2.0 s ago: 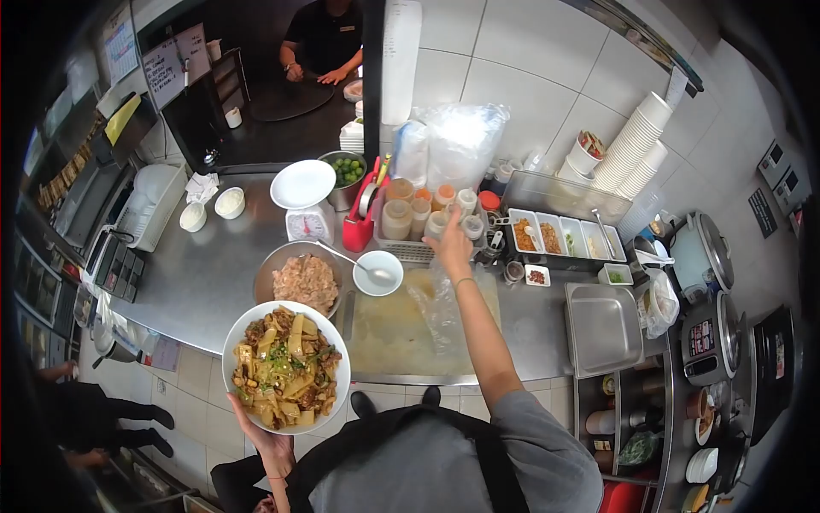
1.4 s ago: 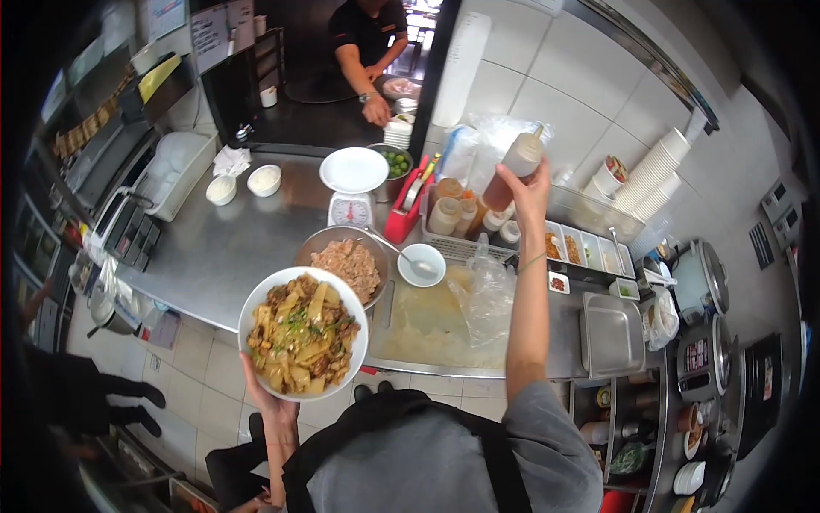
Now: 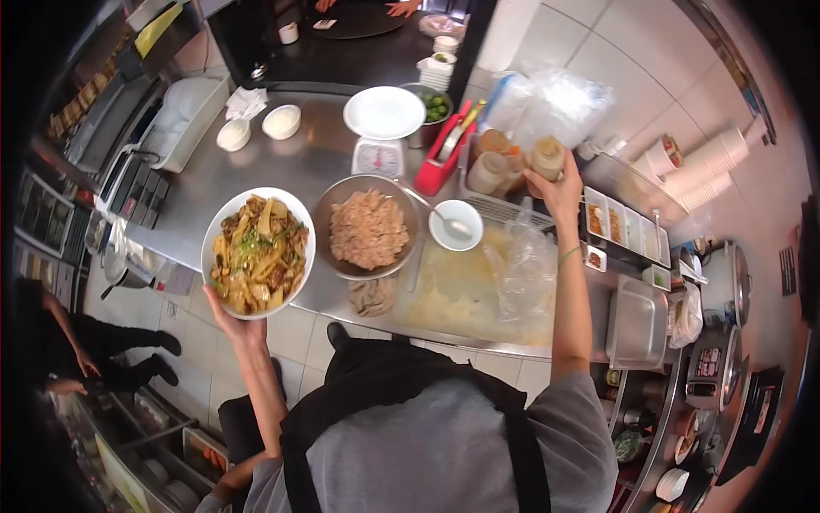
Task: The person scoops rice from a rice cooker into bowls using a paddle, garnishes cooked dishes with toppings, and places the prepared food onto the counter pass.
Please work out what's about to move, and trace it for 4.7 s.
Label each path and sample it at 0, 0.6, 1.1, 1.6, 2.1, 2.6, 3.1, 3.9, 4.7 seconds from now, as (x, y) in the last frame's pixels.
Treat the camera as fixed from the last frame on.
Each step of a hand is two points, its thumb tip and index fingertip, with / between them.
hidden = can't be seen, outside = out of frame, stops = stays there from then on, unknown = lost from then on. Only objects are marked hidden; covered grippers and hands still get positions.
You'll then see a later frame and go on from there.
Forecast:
white plate of stir-fry: (259, 253) (233, 221) (238, 217) (216, 209) (234, 215) (230, 213) (217, 210) (220, 210) (240, 131)
squeeze bottle of brown sauce: (546, 164) (530, 183) (523, 186) stops
beige wiping cloth: (372, 296) (372, 296) (367, 304) (274, 267) (292, 192) (276, 200) (271, 192) (271, 220) (272, 219)
left hand: (207, 286)/(227, 260) (192, 234)/(210, 220) (193, 238)/(207, 230) (263, 281)/(268, 260) (220, 182)/(218, 183) (205, 199)/(203, 199) (190, 210)/(193, 214) (205, 244)/(207, 244) (222, 171)/(232, 158)
right hand: (527, 172)/(551, 147) (523, 192)/(556, 179) (366, 306)/(374, 297) (271, 267)/(272, 261) (260, 171)/(264, 170) (259, 187)/(256, 181) (247, 182)/(244, 181) (258, 218)/(254, 214) (280, 216)/(282, 206)

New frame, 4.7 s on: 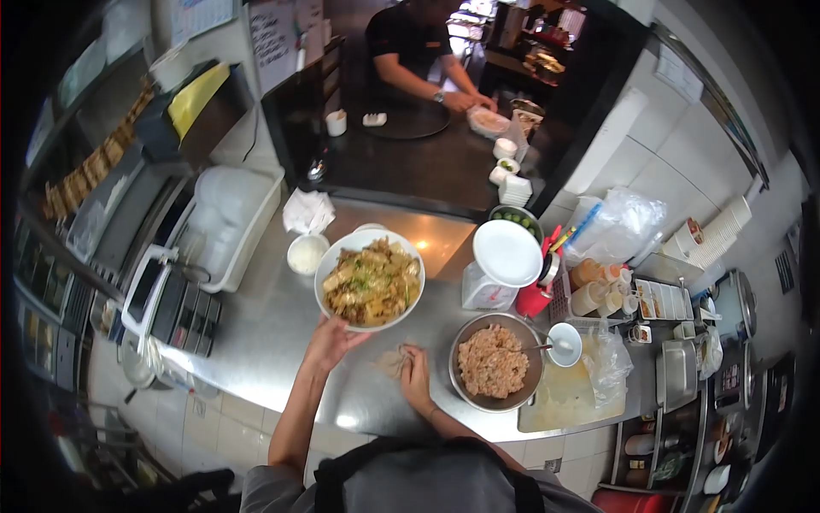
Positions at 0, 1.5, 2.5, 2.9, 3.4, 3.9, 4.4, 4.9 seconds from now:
white plate of stir-fry: (369, 280) (431, 164) (431, 164) (431, 164) (431, 164) (431, 164) (431, 164) hidden
small white bowl of rice: (370, 230) (365, 248) (302, 242) (272, 234) stops
small white bowl of rice: (306, 254) (306, 254) (299, 272) (262, 271) stops
left hand: (343, 323)/(341, 300) (383, 273)/(390, 229) (306, 291)/(318, 263) (297, 274)/(304, 251) (327, 260)/(328, 251) (421, 375)/(415, 356) (531, 458)/(522, 456) (692, 482)/(692, 475)
right hand: (408, 362)/(407, 351) (405, 359)/(404, 350) (404, 364)/(404, 352) (403, 362)/(404, 352) (402, 367)/(399, 353) (389, 386)/(387, 365) (490, 462)/(453, 450) (667, 486)/(666, 466)

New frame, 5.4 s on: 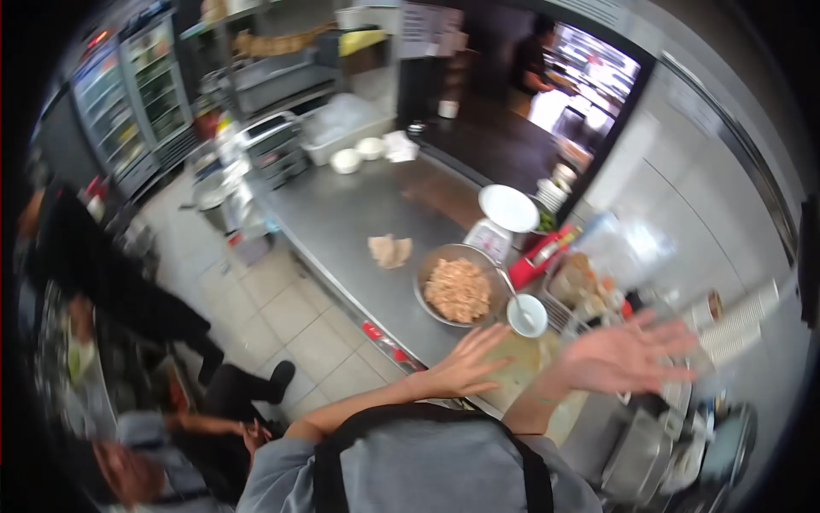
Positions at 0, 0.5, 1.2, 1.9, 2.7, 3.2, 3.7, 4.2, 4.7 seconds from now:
clear plastic bag: hidden hidden hidden hidden hidden hidden (637, 249) (673, 173) (484, 183)
left hand: (497, 387)/(516, 357) (442, 361)/(448, 351) (485, 231)/(486, 218) (512, 215)/(509, 211) (389, 221)/(388, 216) (309, 309)/(310, 288) (325, 358)/(322, 337) (450, 328)/(471, 309) (451, 280)/(473, 247)
right hand: (666, 392)/(696, 371) (485, 396)/(529, 378) (532, 401)/(573, 408) (540, 410)/(578, 419) (530, 392)/(570, 388) (591, 271)/(599, 250) (668, 224)/(670, 220) (694, 127)/(696, 126) (485, 76)/(484, 78)

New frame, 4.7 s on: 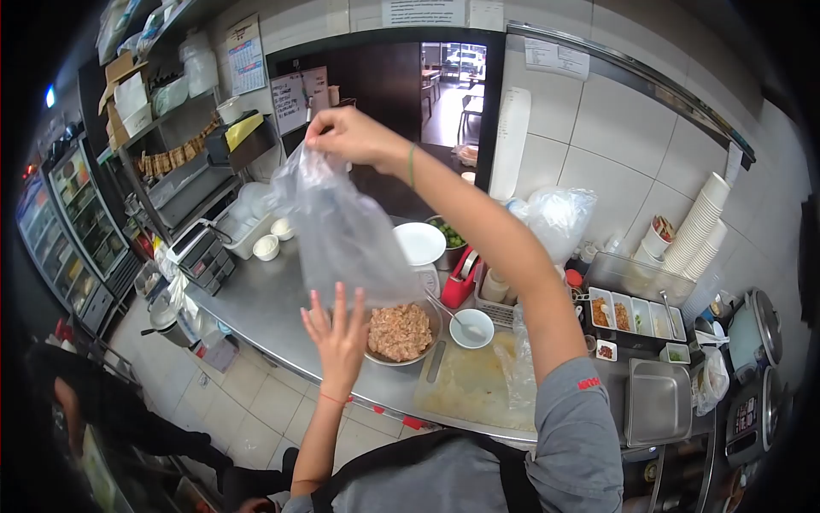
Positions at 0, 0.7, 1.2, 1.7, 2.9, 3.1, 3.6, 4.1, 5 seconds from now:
clear plastic bag: (343, 237) (262, 392) (286, 325) (311, 267) (357, 207) (389, 207) (408, 224) (407, 226) (412, 231)
left hand: (365, 329)/(364, 294) (254, 409)/(244, 397) (288, 314)/(290, 303) (291, 305)/(286, 292) (333, 243)/(329, 231) (366, 251)/(366, 235) (384, 259)/(382, 248) (389, 270)/(387, 263) (374, 256)/(379, 251)
right hand: (308, 144)/(310, 145) (427, 229)/(450, 220) (308, 296)/(305, 263) (335, 260)/(339, 253) (395, 217)/(398, 211) (424, 217)/(423, 213) (448, 243)/(447, 234) (451, 250)/(450, 246) (458, 235)/(454, 233)

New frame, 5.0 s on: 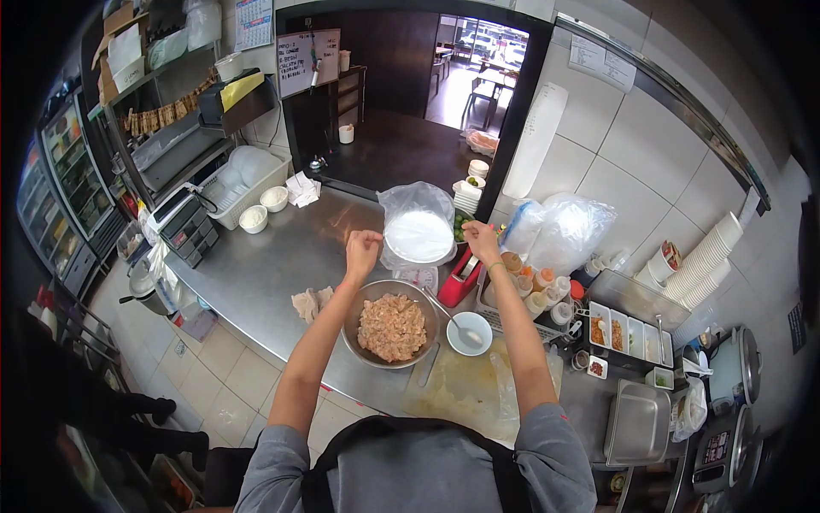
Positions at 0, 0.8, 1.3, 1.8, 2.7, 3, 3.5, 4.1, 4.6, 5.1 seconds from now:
clear plastic bag: (418, 222) (418, 241) stops
left hand: (374, 245)/(379, 240) (384, 226)/(383, 221) (415, 260)/(402, 216) (417, 252)/(401, 222) (389, 234)/(381, 229) (408, 267)/(414, 241) (398, 262)/(386, 235) (375, 249)/(378, 252) (376, 249)/(372, 243) (365, 245)/(362, 244)
right hand: (467, 233)/(463, 229) (437, 211)/(439, 222) (408, 241)/(409, 217) (406, 236)/(410, 208) (446, 235)/(452, 230) (428, 273)/(429, 241) (437, 272)/(447, 241) (457, 255)/(456, 251) (463, 252)/(464, 246) (477, 245)/(474, 236)

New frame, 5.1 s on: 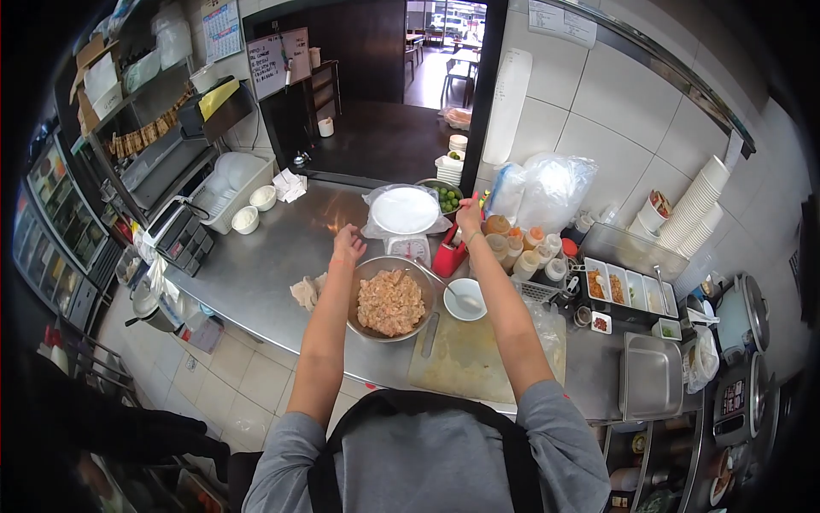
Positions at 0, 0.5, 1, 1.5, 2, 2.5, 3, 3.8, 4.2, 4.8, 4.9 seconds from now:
left hand: (355, 226)/(352, 226) (366, 240)/(368, 236) (380, 221)/(378, 216) (374, 217)/(373, 218) (346, 205)/(327, 214) (345, 429)/(326, 414) (404, 489)/(403, 493) (420, 483)/(407, 481) (422, 487)/(410, 486) (421, 492)/(412, 491) (429, 495)/(420, 494)
right hand: (463, 212)/(459, 204) (447, 214)/(450, 212) (433, 218)/(438, 206) (433, 214)/(441, 206) (467, 185)/(480, 182) (380, 419)/(370, 412) (373, 414)/(364, 403) (372, 411)/(361, 402) unknown

